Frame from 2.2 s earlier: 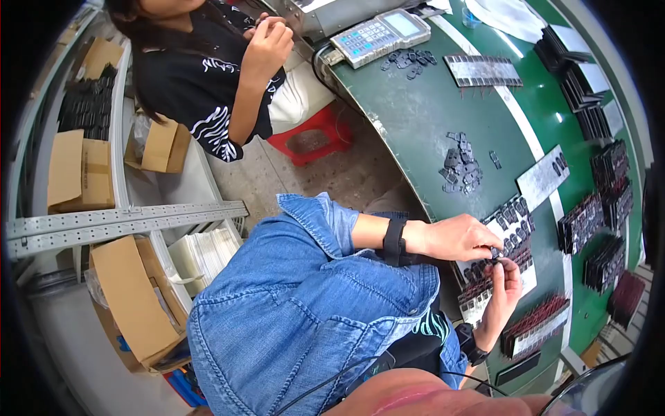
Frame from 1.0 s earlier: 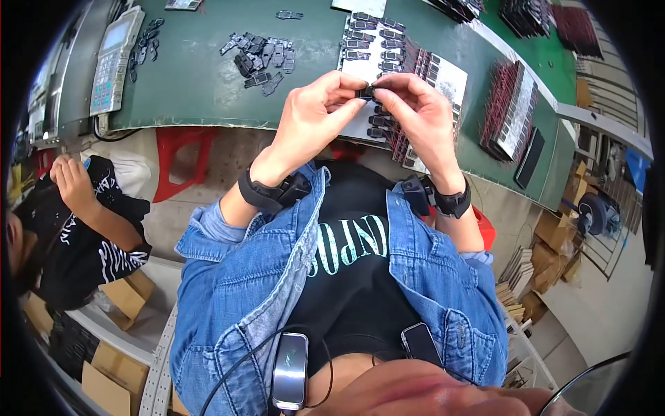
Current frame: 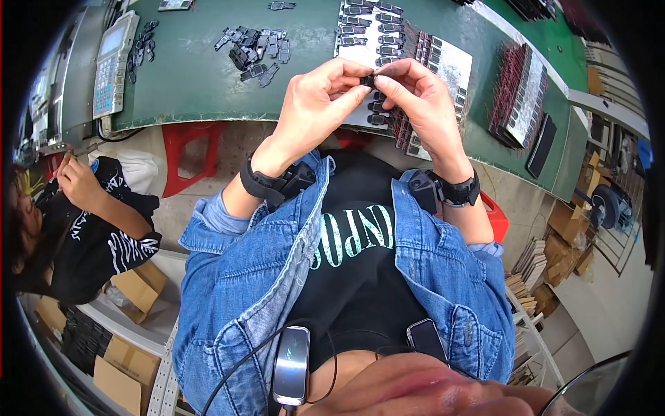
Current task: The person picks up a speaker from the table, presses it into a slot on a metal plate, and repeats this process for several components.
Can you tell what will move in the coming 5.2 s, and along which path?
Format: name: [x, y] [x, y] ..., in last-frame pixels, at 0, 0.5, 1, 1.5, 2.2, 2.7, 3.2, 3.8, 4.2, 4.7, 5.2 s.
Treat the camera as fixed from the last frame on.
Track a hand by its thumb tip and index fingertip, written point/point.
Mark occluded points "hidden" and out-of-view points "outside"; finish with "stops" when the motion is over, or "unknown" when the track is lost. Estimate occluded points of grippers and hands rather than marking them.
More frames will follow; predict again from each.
black plastic speaker housing: [367, 80] [369, 85] [368, 83] [365, 92] [367, 86] [349, 52] stops
black plastic speaker housing: hidden hidden hidden hidden hidden hidden hidden outside [366, 71] [365, 80] [372, 85]
small wired speaker: [371, 80] [372, 85] [370, 83] [367, 92] [359, 67] [353, 52] [346, 56] stops
small wired speaker: hidden hidden hidden hidden hidden hidden [463, 97] [477, 85] [375, 80] [375, 84] [375, 85]
left hand: [364, 90]/[366, 72] [366, 94]/[371, 77] [367, 90]/[371, 75] [362, 97]/[365, 81] [360, 90]/[361, 80] [341, 55]/[330, 45] [335, 46]/[330, 40] [276, 12]/[277, 3] [350, 76]/[366, 58] [358, 89]/[361, 68] [367, 94]/[368, 75]
right hand: [380, 80]/[376, 74] [382, 84]/[377, 67] [384, 84]/[378, 70] [377, 94]/[376, 75] [369, 93]/[369, 72] [471, 89]/[473, 75] [468, 96]/[470, 88] [478, 85]/[476, 80] [390, 79]/[379, 70] [389, 91]/[384, 77] [384, 88]/[379, 79]

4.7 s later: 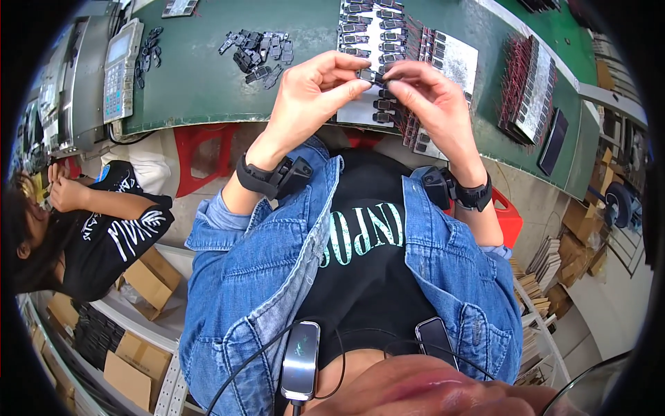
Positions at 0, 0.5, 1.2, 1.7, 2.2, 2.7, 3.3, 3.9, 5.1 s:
black plastic speaker housing: [369, 76] [379, 82] [383, 97] [350, 76] [347, 71] stops
black plastic speaker housing: hidden hidden hidden hidden hidden [278, 47] [372, 82] [371, 86] [349, 84]
small wired speaker: [379, 79] [382, 82] [385, 97] [352, 76] [343, 71] stops
small wired speaker: hidden hidden hidden hidden [461, 99] [478, 87] [387, 91] [376, 93] [348, 90]
left hand: [364, 85]/[365, 64] [373, 90]/[373, 71] [374, 99]/[377, 84] [340, 76]/[330, 73] [319, 61]/[310, 57] [276, 54]/[268, 49] [366, 89]/[371, 71] [363, 92]/[371, 75] [337, 82]/[328, 76]
right hand: [394, 87]/[389, 72] [389, 83]/[385, 74] [386, 94]/[384, 75] [472, 92]/[473, 78] [469, 102]/[472, 90] [481, 92]/[484, 85] [392, 86]/[387, 74] [387, 85]/[385, 73] [471, 111]/[470, 97]

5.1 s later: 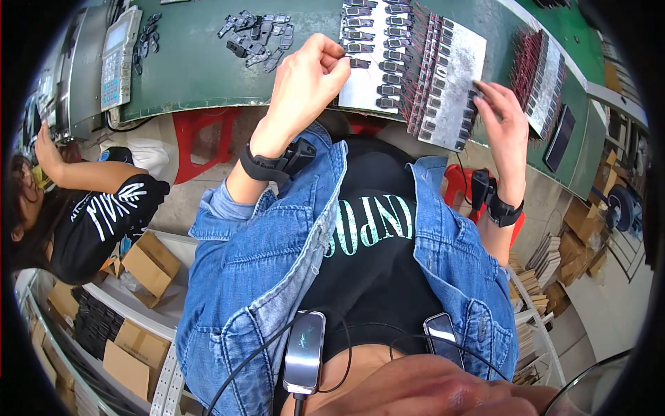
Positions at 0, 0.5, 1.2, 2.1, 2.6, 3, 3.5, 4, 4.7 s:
black plastic speaker housing: [357, 63] [354, 35] stops
black plastic speaker housing: hidden hidden [371, 53] [375, 73] [350, 88] [355, 78] [354, 49] stops
black plastic speaker housing: hidden hidden hidden hidden hidden hidden [281, 59] [357, 66] [364, 64]
small wired speaker: [356, 63] [350, 35] stops
small wired speaker: hidden [483, 97] [375, 53] [377, 72] [350, 87] [353, 76] [350, 48] stops
small wired speaker: hidden hidden hidden hidden hidden [466, 108] [498, 84] [367, 66] [368, 64]
left hand: [345, 61]/[336, 56] [291, 45]/[280, 41] [366, 65]/[363, 44] [366, 78]/[372, 60] [344, 87]/[343, 83] [342, 73]/[334, 68] [282, 64]/[276, 57] [356, 71]/[354, 57] [354, 68]/[361, 54]
right hand: [483, 98]/[482, 83] [484, 100]/[487, 93] [386, 57]/[380, 44] [386, 69]/[380, 52] [428, 99]/[423, 76] [471, 113]/[471, 99] [503, 91]/[503, 76] [382, 65]/[371, 56] [381, 70]/[376, 57]

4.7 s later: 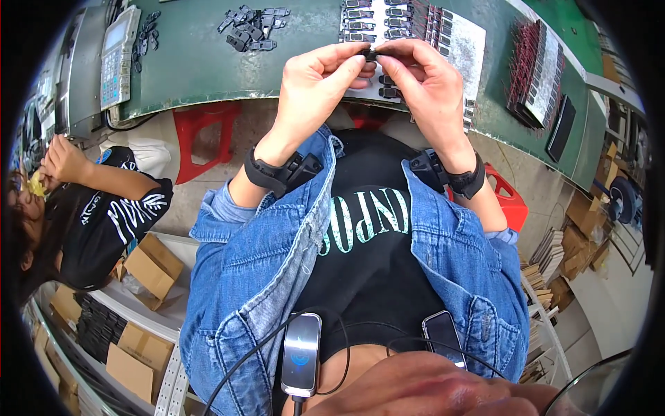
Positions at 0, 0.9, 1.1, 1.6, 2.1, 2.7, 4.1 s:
black plastic speaker housing: [368, 54] [371, 67] [372, 65] [371, 66] [368, 80] [345, 82] [359, 72]
small wired speaker: [372, 54] [373, 67] [373, 65] [372, 66] [370, 80] [344, 82] [355, 71]
left hand: [358, 58]/[365, 44] [358, 64]/[371, 56] [361, 62]/[372, 53] [361, 66]/[372, 56] [358, 76]/[363, 72] [334, 81]/[331, 76] [311, 42]/[320, 23]
right hand: [385, 60]/[381, 47] [384, 65]/[379, 52] [383, 69]/[376, 57] [382, 67]/[375, 52] [378, 80]/[369, 58] [496, 79]/[484, 87] [438, 96]/[436, 77]

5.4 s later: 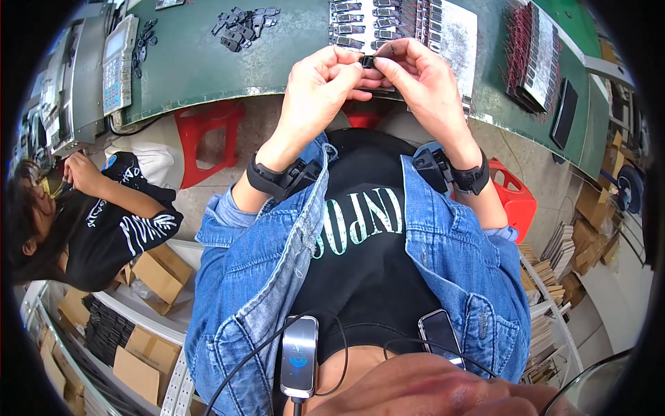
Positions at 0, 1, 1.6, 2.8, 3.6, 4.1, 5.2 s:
black plastic speaker housing: [367, 61] [356, 96] [349, 79] [349, 79] [349, 79] [349, 79] hidden
small wired speaker: [370, 61] [358, 96] [345, 78] [345, 78] [345, 78] [345, 78] hidden
small wired speaker: hidden hidden hidden hidden hidden [473, 107] [436, 55]
left hand: [357, 62]/[365, 60] [341, 91]/[344, 95] [324, 77]/[314, 90] [359, 59]/[312, 5] outside [216, 24]/[215, 18] [368, 32]/[375, 20]
right hand: [382, 61]/[380, 55] [376, 93]/[370, 79] [493, 84]/[485, 81] outside [478, 17]/outside [480, 110]/[479, 97] [447, 56]/[435, 45]

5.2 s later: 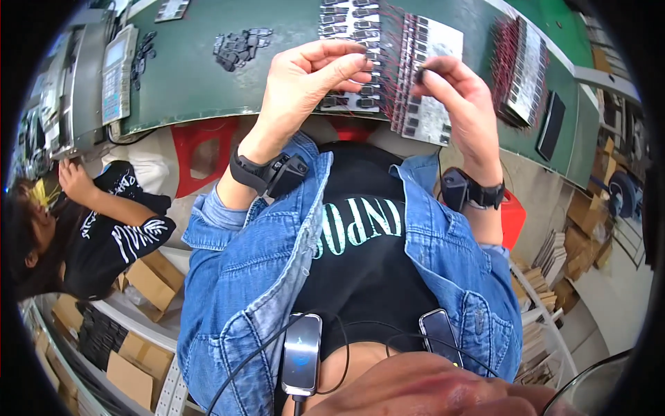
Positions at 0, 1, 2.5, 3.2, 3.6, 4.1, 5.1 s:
black plastic speaker housing: [366, 57] [373, 77] [380, 83] [382, 82] [476, 52] [455, 37] [462, 37]
black plastic speaker housing: hidden hidden hidden hidden hidden [250, 38] [330, 66]
small wired speaker: [420, 76] [376, 77] [382, 83] [383, 81] [476, 52] [455, 37] [459, 35]
left hand: [354, 56]/[362, 43] [368, 82]/[377, 64] [373, 88]/[382, 71] [373, 88]/[375, 76] [238, 48]/[234, 36] [245, 42]/[242, 36] [323, 63]/[328, 47]
right hand: [430, 78]/[420, 66] [389, 78]/[385, 68] [394, 82]/[390, 78] [390, 88]/[392, 70] [480, 54]/[479, 45] [464, 39]/[463, 31] [457, 133]/[459, 121]

